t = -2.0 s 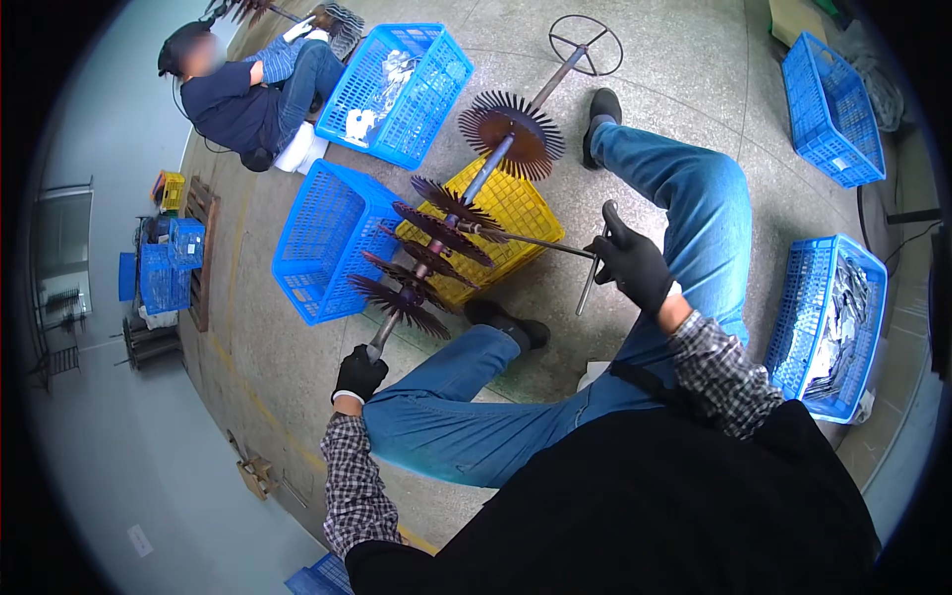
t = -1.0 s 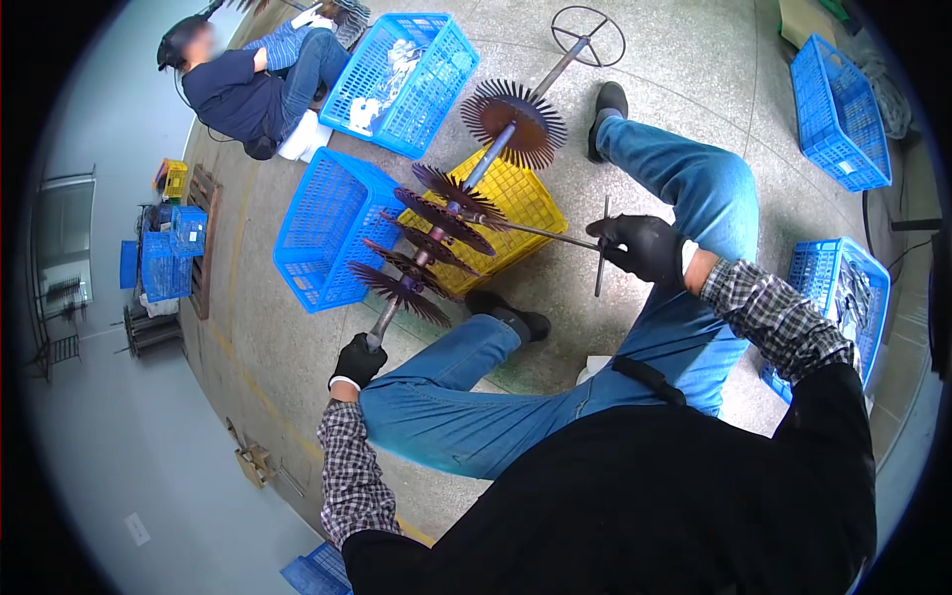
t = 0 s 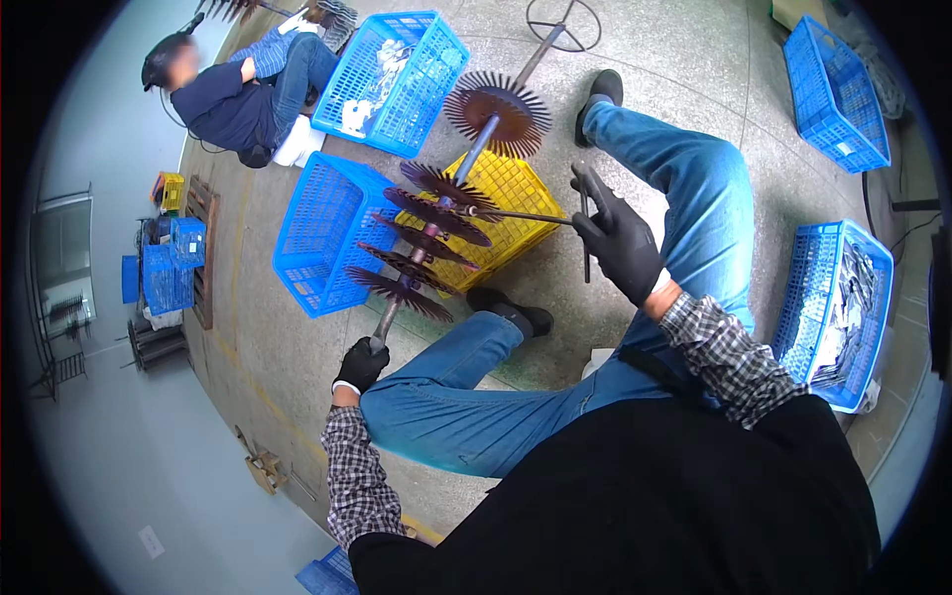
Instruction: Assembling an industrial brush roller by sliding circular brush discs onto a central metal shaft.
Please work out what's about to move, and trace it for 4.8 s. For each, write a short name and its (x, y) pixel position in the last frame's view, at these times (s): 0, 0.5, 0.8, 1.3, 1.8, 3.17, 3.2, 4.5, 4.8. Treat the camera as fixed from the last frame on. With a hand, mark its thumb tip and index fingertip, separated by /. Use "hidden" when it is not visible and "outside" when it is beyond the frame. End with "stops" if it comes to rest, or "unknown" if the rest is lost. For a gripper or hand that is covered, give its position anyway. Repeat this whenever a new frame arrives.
T-handle socket wrench: (544, 219) (534, 226) (526, 234) (511, 214) (512, 227) (516, 238) (516, 238) (513, 219) (521, 218)
right hand: (588, 224)/(585, 174) (561, 239)/(547, 229) (557, 253)/(538, 243) (561, 253)/(539, 228) (577, 266)/(542, 235) (544, 232)/(525, 245) (548, 234)/(528, 248) (577, 216)/(557, 245) (566, 228)/(569, 255)

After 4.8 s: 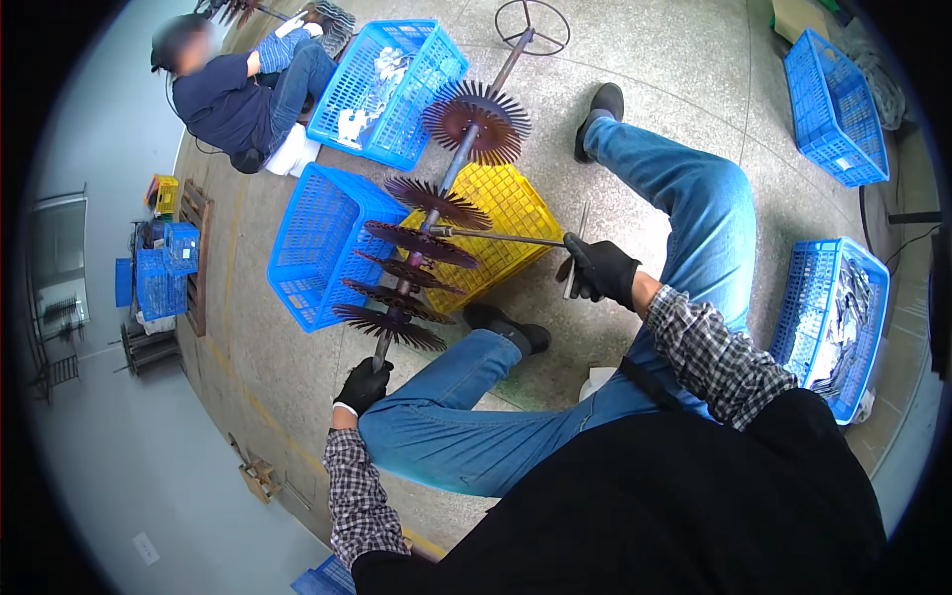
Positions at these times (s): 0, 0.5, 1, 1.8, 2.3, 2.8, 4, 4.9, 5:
T-handle socket wrench: (521, 239) (516, 243) (517, 241) (519, 252) (518, 252) (515, 255) (511, 286) (503, 302) (505, 304)
right hand: (566, 250)/(569, 278) (568, 249)/(572, 261) (566, 264)/(570, 268) (575, 232)/(570, 272) (575, 240)/(558, 261) (566, 255)/(553, 268) (566, 301)/(569, 307) (561, 331)/(551, 326) (565, 333)/(553, 329)

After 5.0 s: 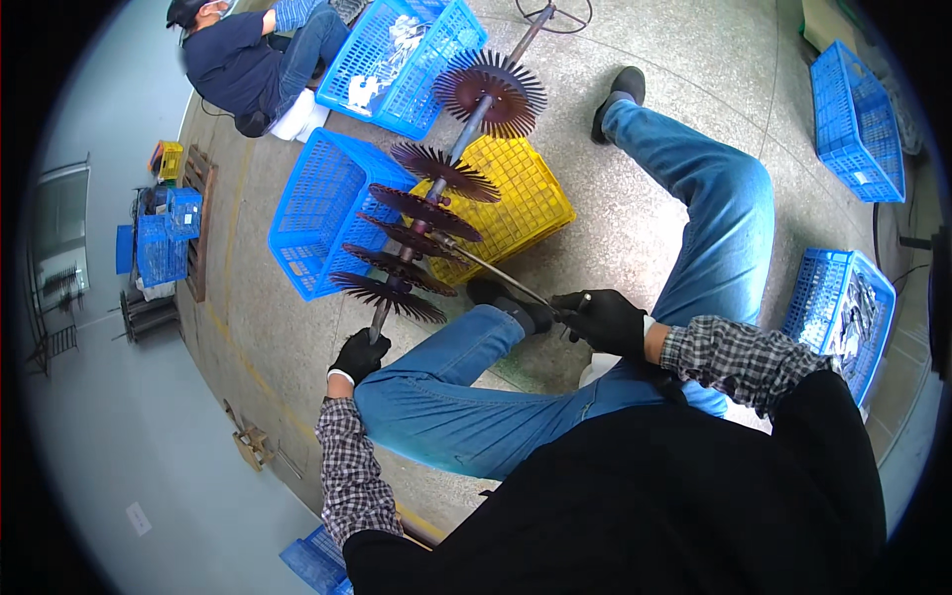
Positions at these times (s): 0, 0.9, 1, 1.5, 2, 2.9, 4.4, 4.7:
T-handle socket wrench: (512, 281) (508, 290) (503, 290) (529, 282) (535, 278) (526, 279) (515, 258) (508, 252)
right hand: (572, 316)/(560, 311) (604, 323)/(584, 305) (599, 328)/(578, 308) (617, 325)/(596, 302) (626, 326)/(606, 304) (615, 322)/(596, 301) (581, 291)/(567, 275) (576, 282)/(557, 261)

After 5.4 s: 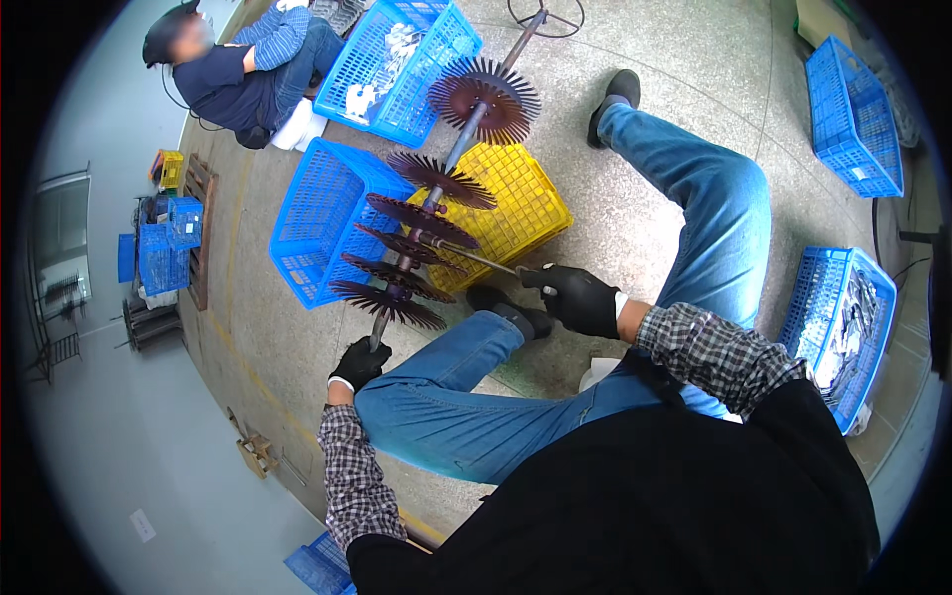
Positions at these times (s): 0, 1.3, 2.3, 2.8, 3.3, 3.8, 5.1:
T-handle socket wrench: (494, 265) (504, 269) (511, 255) (530, 266) (499, 253) (500, 249) (500, 292)
right hand: (555, 296)/(528, 276) (551, 285)/(527, 280) (561, 243)/(536, 255) (561, 270)/(554, 278) (549, 268)/(543, 258) (544, 251)/(543, 251) (574, 299)/(561, 301)

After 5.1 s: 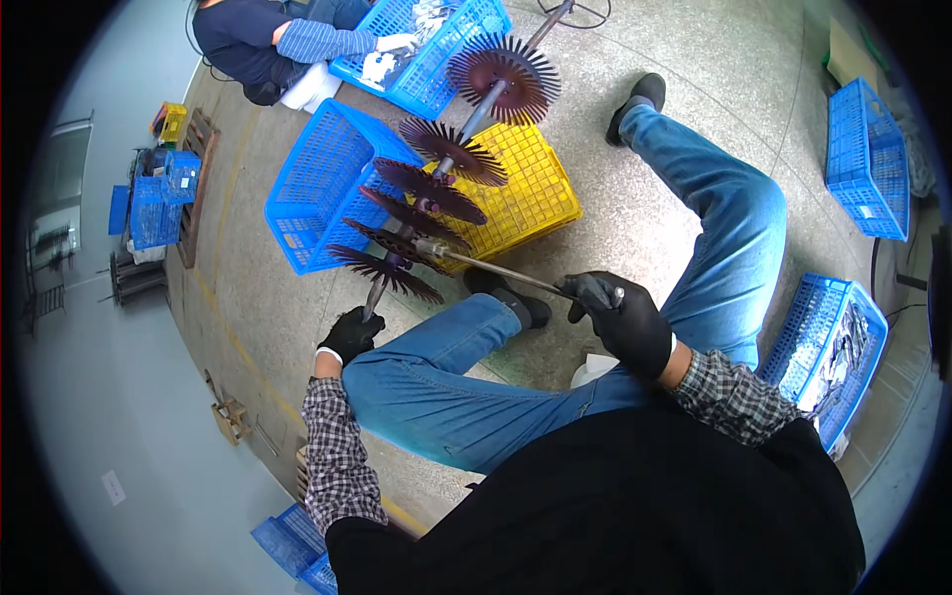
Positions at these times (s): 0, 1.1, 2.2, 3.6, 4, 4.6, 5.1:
T-handle socket wrench: (515, 275) (501, 268) (479, 271) (493, 283) (493, 280) (490, 293) (491, 298)
right hand: (591, 290)/(576, 291) (564, 301)/(549, 284) (526, 304)/(522, 296) (547, 288)/(544, 301) (551, 319)/(550, 315) (548, 321)/(540, 321) (553, 338)/(548, 308)

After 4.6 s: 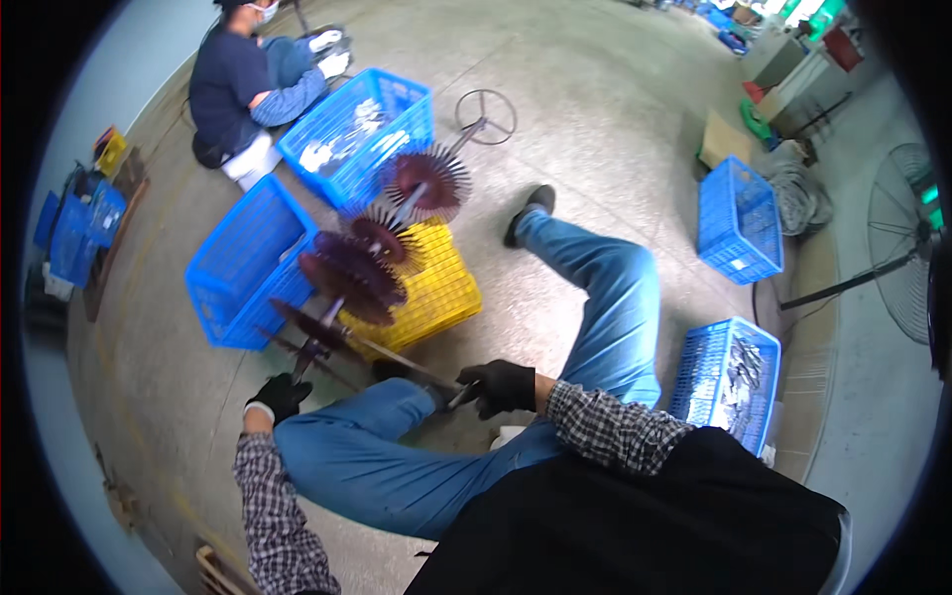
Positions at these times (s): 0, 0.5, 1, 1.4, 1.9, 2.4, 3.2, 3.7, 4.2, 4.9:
T-handle socket wrench: (411, 364) (409, 373) (427, 376) (408, 352) (409, 346) (416, 345) (418, 342) (410, 344) (400, 342) (407, 350)
right hand: (467, 387)/(458, 389) (471, 405)/(462, 381) (477, 367)/(460, 373) (473, 369)/(457, 382) (472, 358)/(453, 389) (474, 363)/(471, 380) (476, 385)/(470, 353) (463, 359)/(462, 338) (458, 357)/(452, 352) (458, 351)/(444, 357)

